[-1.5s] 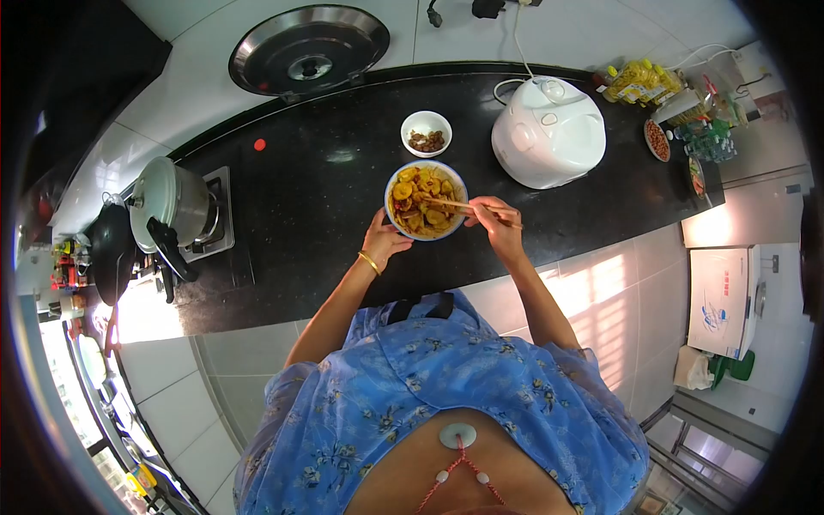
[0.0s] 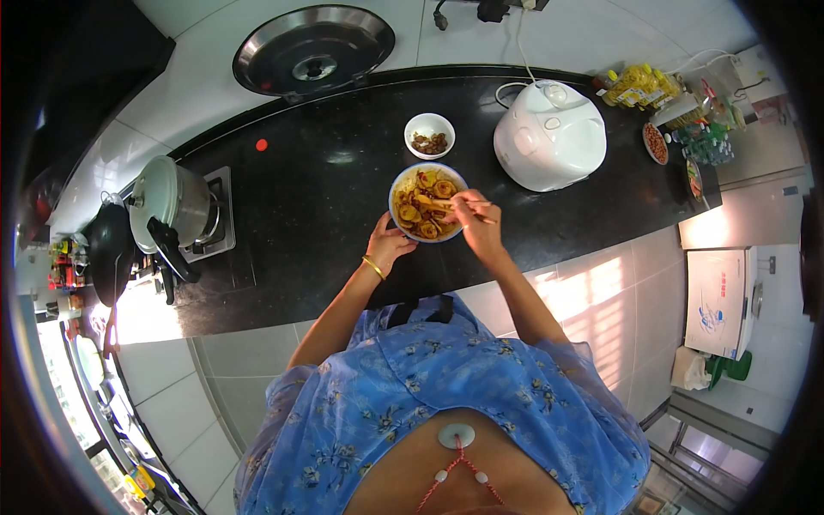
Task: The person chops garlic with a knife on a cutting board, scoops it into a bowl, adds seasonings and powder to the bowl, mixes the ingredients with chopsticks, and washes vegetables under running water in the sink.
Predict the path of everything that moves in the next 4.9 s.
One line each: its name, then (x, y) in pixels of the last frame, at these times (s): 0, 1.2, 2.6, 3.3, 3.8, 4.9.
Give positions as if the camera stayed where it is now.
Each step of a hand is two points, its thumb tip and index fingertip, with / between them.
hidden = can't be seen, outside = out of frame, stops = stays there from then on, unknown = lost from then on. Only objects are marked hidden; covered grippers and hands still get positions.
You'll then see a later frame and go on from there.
pair of wooden chopsticks: (461, 210) (435, 210) (458, 217) (473, 224) (477, 238) hidden
left hand: (408, 239)/(393, 211) (406, 243)/(395, 212) (351, 296)/(339, 277) (346, 382)/(335, 368) (306, 426)/(297, 415) (267, 483)/(271, 478)
right hand: (456, 203)/(453, 205) (427, 205)/(422, 204) (459, 205)/(456, 204) (485, 215)/(480, 212) (417, 272)/(416, 267) (161, 418)/(162, 415)

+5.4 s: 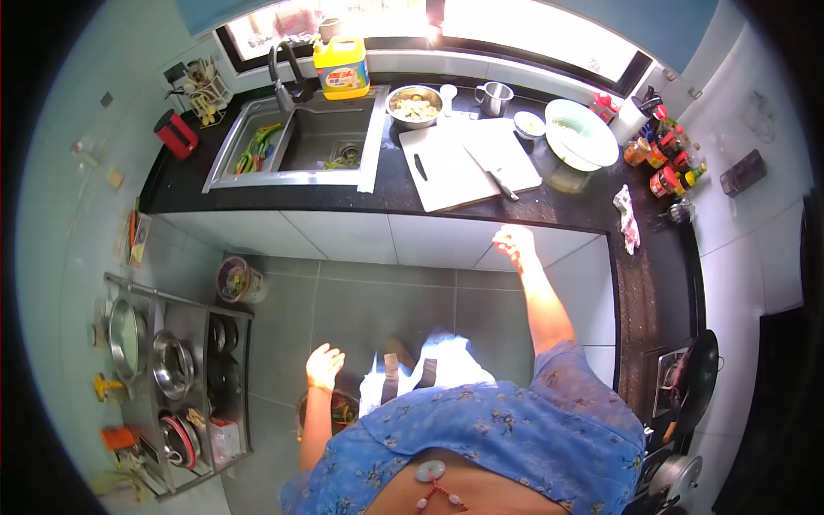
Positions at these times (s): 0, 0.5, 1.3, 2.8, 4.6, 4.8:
white cutting board: (469, 164) (466, 172) (434, 151) (396, 132) stops
cleaver with black handle: (489, 165) (488, 172) (452, 156) (430, 149) stops
curved dark metal faucet: (278, 62) (278, 62) (278, 62) (281, 62) (261, 77) (261, 72)
bunch of green peppers: (256, 148) (256, 148) (256, 148) (255, 144) (233, 138) (233, 138)
left hand: (320, 349)/(328, 344) (409, 208)/(406, 205) (376, 178)/(372, 173) (258, 148)/(255, 146) (126, 243)/(123, 244) (124, 236)/(120, 238)
right hand: (507, 227)/(504, 227) (532, 173)/(537, 177) (484, 178)/(492, 171) (258, 80)/(264, 73) (243, 69)/(250, 68) (243, 70)/(249, 69)

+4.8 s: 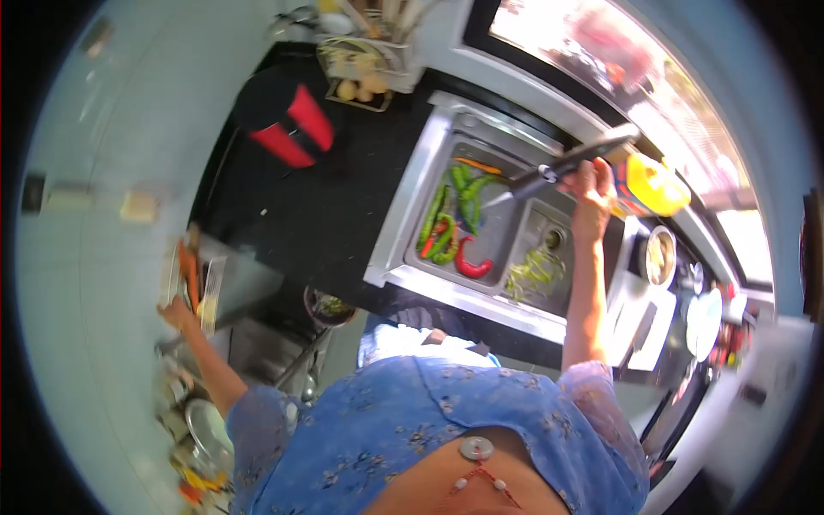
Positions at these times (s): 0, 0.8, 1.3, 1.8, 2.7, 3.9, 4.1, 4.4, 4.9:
bunch of green peppers: (455, 210) (454, 199) (467, 210) (471, 215) (464, 218) (470, 201) (467, 217) stops
slender orange pepper: (479, 165) (479, 165) (479, 165) (479, 165) (479, 165) hidden hidden (484, 217) (518, 221)
left hand: (175, 293)/(167, 291) (456, 245)/(452, 207) (463, 204)/(443, 185) (468, 196)/(462, 198) (457, 247)/(451, 211) (462, 198)/(462, 180) (458, 217)/(457, 203) (470, 205)/(459, 189) (458, 203)/(459, 180)
right hand: (587, 165)/(586, 157) (462, 212)/(470, 179) (481, 200)/(486, 198) (471, 209)/(477, 203) (474, 230)/(485, 218) (475, 205)/(483, 203) (479, 206)/(485, 208) (473, 215)/(476, 215) (483, 208)/(487, 200)

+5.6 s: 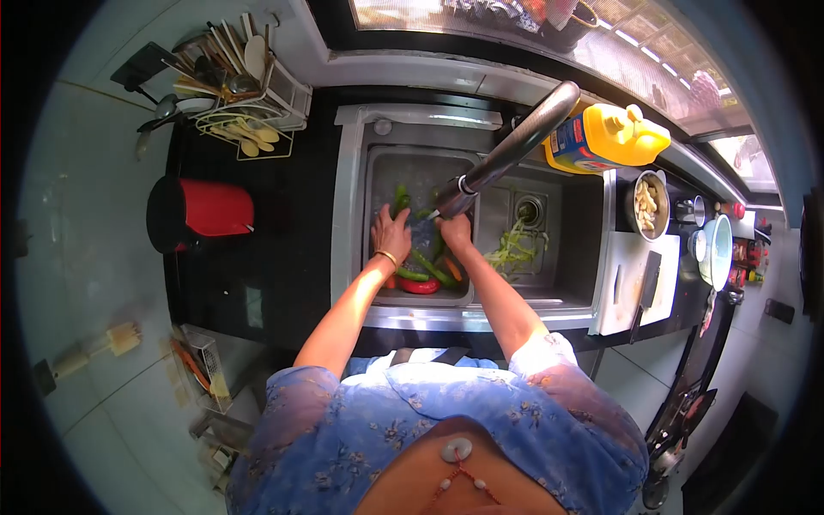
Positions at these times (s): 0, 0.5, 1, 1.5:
bunch of green peppers: (417, 247) (421, 231) (422, 233) (428, 229)
left hand: (406, 234)/(408, 211) (399, 171)/(411, 184) (422, 186)/(433, 202) (426, 180)/(432, 195)
right hand: (435, 222)/(442, 207) (436, 235)/(430, 245) (435, 239)/(431, 241) (434, 204)/(435, 210)

